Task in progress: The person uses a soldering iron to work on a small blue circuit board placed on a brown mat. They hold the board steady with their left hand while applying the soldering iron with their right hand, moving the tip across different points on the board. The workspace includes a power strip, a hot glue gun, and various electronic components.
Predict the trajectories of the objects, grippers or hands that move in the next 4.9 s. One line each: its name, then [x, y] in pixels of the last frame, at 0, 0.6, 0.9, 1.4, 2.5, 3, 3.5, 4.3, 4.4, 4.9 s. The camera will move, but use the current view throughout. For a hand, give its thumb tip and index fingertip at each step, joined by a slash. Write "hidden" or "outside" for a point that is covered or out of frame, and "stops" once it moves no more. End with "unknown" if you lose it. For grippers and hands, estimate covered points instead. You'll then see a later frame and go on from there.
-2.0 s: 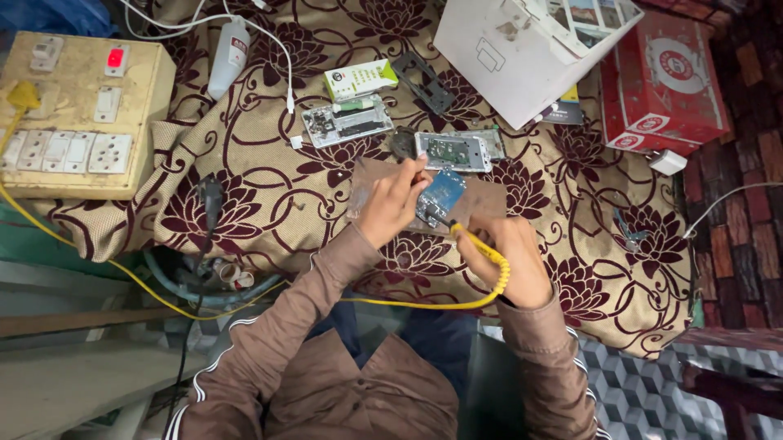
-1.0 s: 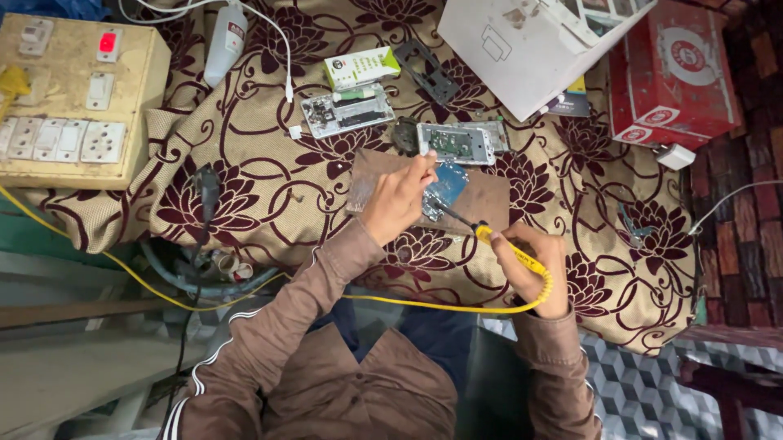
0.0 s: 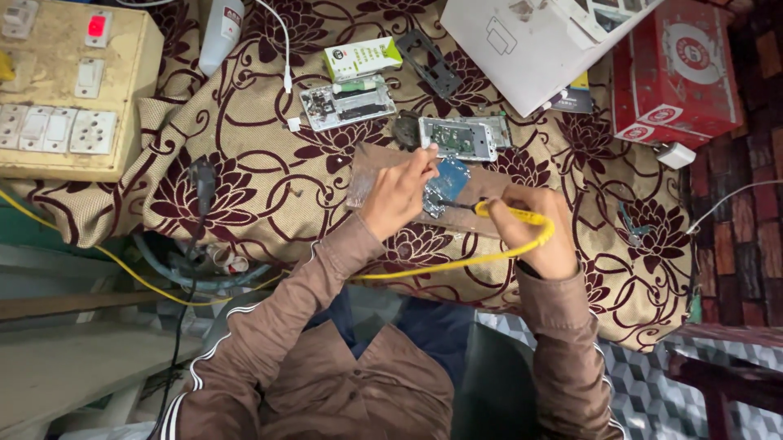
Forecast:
yellow soldering iron: [492, 210] [497, 208] [499, 210] [505, 205] [502, 213] [506, 212] [508, 208] [509, 211] [507, 213] [505, 225]
right hand: [493, 204]/[502, 213] [496, 209]/[504, 212] [501, 212]/[507, 218] [509, 197]/[508, 212] [504, 214]/[510, 224] [506, 211]/[511, 224] [513, 195]/[512, 218] [518, 195]/[515, 221] [515, 198]/[515, 223] [512, 219]/[511, 231]

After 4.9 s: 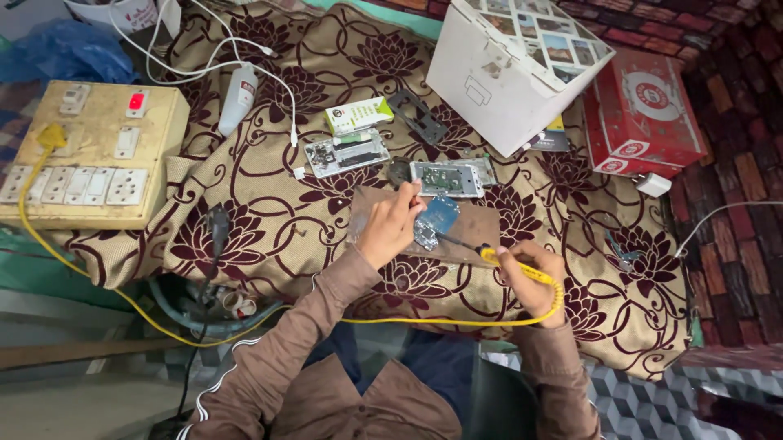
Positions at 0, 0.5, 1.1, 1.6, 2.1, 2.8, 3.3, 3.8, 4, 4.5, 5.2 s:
yellow soldering iron: [495, 258] [488, 263] [477, 273] [463, 282] [459, 282] [469, 275] [464, 283] [460, 284] [463, 285] [460, 288] [479, 265]
right hand: [501, 251]/[501, 263] [491, 261]/[495, 271] [472, 274]/[479, 275] [457, 287]/[468, 289] [452, 285]/[463, 290] [466, 275]/[473, 285] [461, 283]/[466, 287] [459, 285]/[465, 291] [462, 283]/[468, 289] [457, 291]/[464, 295] [483, 258]/[485, 271]

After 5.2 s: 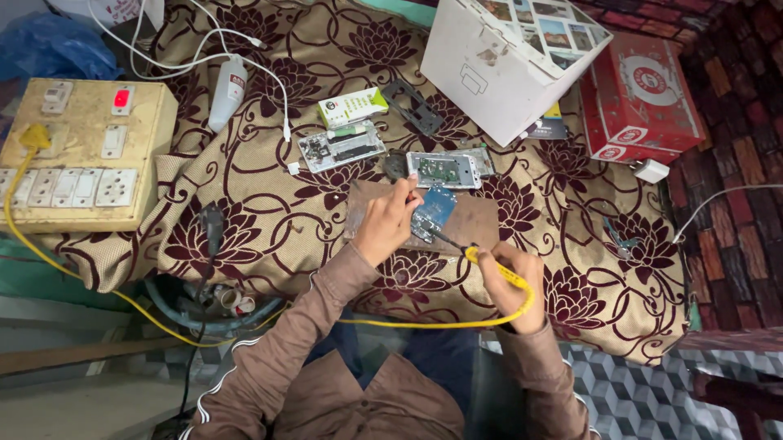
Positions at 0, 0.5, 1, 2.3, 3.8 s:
yellow soldering iron: [480, 258] [458, 264] [478, 283] [492, 250] [501, 238]
right hand: [483, 251]/[485, 265] [457, 263]/[463, 266] [478, 280]/[484, 285] [492, 255]/[496, 257] [508, 229]/[504, 245]

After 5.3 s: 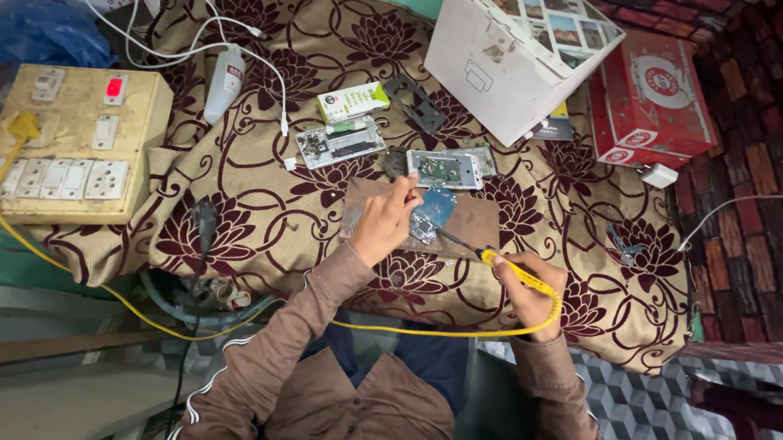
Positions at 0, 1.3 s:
yellow soldering iron: [495, 260] [475, 270]
right hand: [500, 262]/[502, 261] [471, 274]/[476, 272]

